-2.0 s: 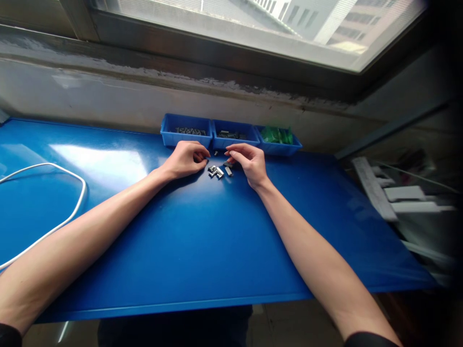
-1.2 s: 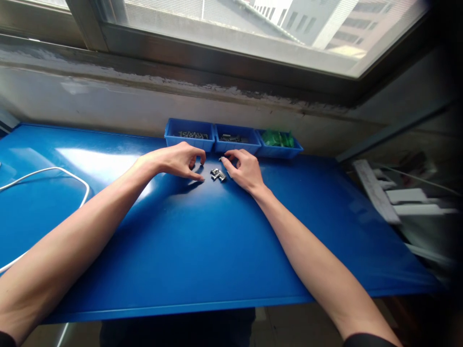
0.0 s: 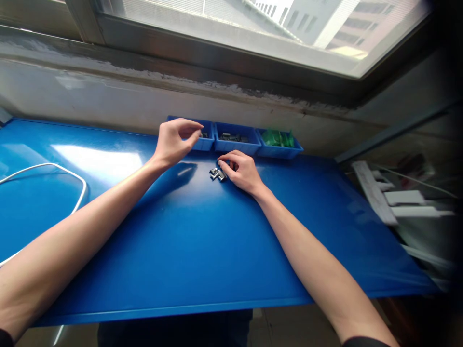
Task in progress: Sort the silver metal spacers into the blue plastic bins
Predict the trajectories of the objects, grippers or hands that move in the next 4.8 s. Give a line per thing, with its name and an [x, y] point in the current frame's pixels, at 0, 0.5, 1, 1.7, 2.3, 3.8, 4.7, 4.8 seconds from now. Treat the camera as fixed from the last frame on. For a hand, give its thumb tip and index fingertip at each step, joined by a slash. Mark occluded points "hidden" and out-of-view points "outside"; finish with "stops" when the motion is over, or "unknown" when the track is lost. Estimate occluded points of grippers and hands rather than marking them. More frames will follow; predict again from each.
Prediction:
silver metal spacer: hidden hidden [219, 159] [227, 151] hidden hidden hidden hidden
left hand: [203, 134]/[204, 130] [214, 166]/[221, 162] [211, 163]/[212, 163] [212, 166]/[213, 167] [209, 165]/[211, 165] [220, 188]/[226, 173] [214, 170]/[217, 165] [214, 170]/[218, 165]
right hand: [219, 162]/[217, 162] [218, 164]/[219, 159] [219, 161]/[220, 158] [231, 154]/[233, 148] [230, 153]/[229, 150] [232, 151]/[228, 150] [224, 178]/[220, 164] [224, 176]/[218, 165]

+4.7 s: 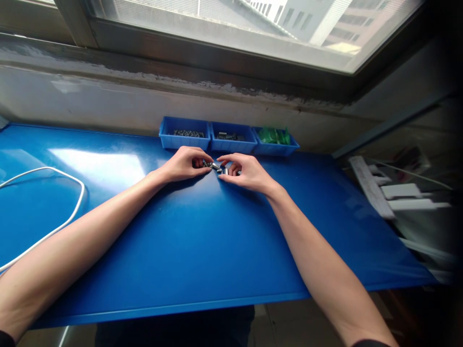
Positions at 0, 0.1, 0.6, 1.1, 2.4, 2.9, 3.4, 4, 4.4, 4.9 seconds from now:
small silver metal spacer: hidden hidden hidden hidden hidden [209, 164] [207, 161] [206, 137] hidden hidden
small silver metal spacer: hidden hidden hidden hidden hidden hidden hidden hidden [213, 164] [209, 153]
left hand: [211, 169]/[214, 164] [211, 169]/[216, 164] [209, 168]/[211, 165] [212, 159]/[211, 153] [210, 163]/[213, 161] [208, 163]/[213, 156] [212, 163]/[207, 160] [207, 144]/[207, 140] [210, 164]/[215, 164] [213, 155]/[208, 154]
right hand: [221, 177]/[217, 163] [221, 175]/[216, 164] [221, 168]/[214, 163] [222, 158]/[214, 156] stops

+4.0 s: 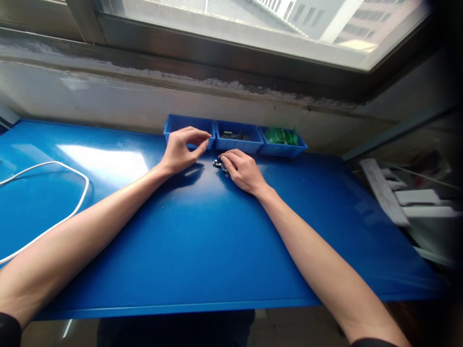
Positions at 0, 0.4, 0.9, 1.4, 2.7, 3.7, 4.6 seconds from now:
small silver metal spacer: hidden [216, 163] [212, 152] hidden hidden hidden hidden
left hand: [211, 144]/[211, 139] [214, 163]/[218, 163] [216, 155]/[211, 154] [205, 136]/[202, 120] [213, 160]/[220, 160] [214, 159]/[218, 158] [217, 158]/[219, 156]
right hand: [221, 158]/[216, 160] [222, 158]/[215, 159] [222, 158]/[216, 159] [222, 158]/[216, 160] [225, 159]/[221, 155] [227, 157]/[222, 154] [229, 156]/[224, 153]

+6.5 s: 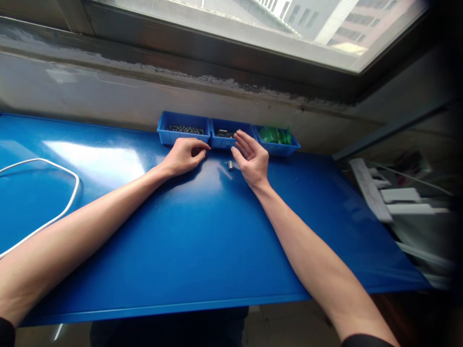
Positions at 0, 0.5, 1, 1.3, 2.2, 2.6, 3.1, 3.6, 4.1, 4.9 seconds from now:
silver metal spacer: [230, 165] [230, 165] [225, 154] [225, 148] hidden hidden hidden hidden hidden hidden
left hand: [206, 151]/[212, 150] [206, 153]/[212, 152] [206, 153]/[212, 152] [206, 154]/[212, 153] [206, 155]/[213, 154] [194, 141]/[199, 134] [196, 141]/[199, 144] [197, 142]/[201, 134] [197, 145]/[206, 134] [203, 162]/[203, 161]
right hand: [231, 148]/[235, 133] [221, 162]/[225, 162] [221, 151]/[227, 156] [226, 151]/[228, 148] [231, 151]/[225, 146] [235, 150]/[236, 136] [236, 148]/[236, 145] [235, 151]/[236, 151] [233, 149]/[234, 136] [220, 162]/[229, 173]

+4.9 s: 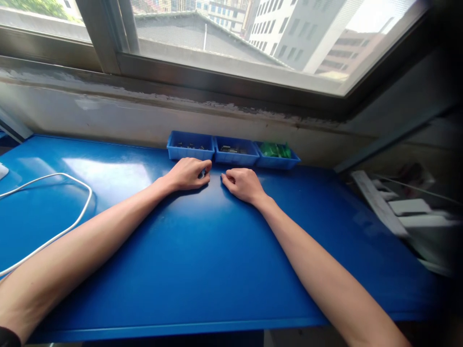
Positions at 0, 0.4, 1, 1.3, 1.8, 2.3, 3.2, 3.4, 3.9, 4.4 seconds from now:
bunch of silver metal spacers: [233, 149] [233, 149] [233, 149] [233, 149] [235, 155] [240, 155] [245, 176] [246, 179] stops
left hand: [207, 176]/[207, 175] [207, 174]/[206, 175] [207, 174]/[207, 175] [207, 175]/[207, 175] [216, 169]/[219, 147] [222, 163]/[225, 139] [242, 185]/[253, 176] [242, 185]/[250, 177] [244, 188]/[250, 177] [243, 188]/[251, 173]
right hand: [223, 175]/[232, 186] [222, 175]/[230, 186] [224, 173]/[231, 184] [241, 162]/[244, 150] [245, 166]/[243, 166] [244, 170]/[245, 171] [255, 159]/[257, 144] [254, 160]/[253, 146] [254, 163]/[252, 149] [254, 167]/[252, 148]

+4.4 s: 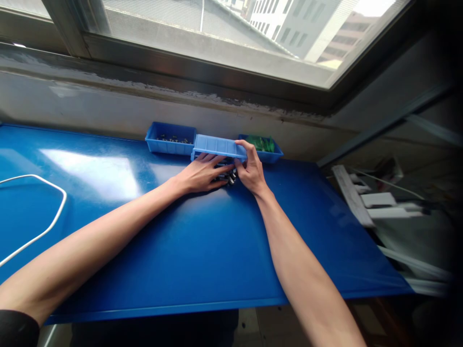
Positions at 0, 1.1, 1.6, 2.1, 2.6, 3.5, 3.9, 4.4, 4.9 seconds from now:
left hand: [225, 181]/[234, 167] [226, 185]/[226, 169] [227, 184]/[224, 170] [224, 181]/[223, 171] [225, 180]/[224, 170] [225, 180]/[224, 169] [225, 180]/[225, 169] [225, 183]/[228, 172] [224, 176]/[221, 168]
right hand: [237, 160]/[235, 142] [235, 165]/[237, 144] [235, 164]/[238, 143] [234, 162]/[238, 141] [234, 150]/[242, 134] [240, 147]/[254, 135] [241, 146]/[245, 138] [234, 148]/[235, 142] [236, 149]/[236, 145]

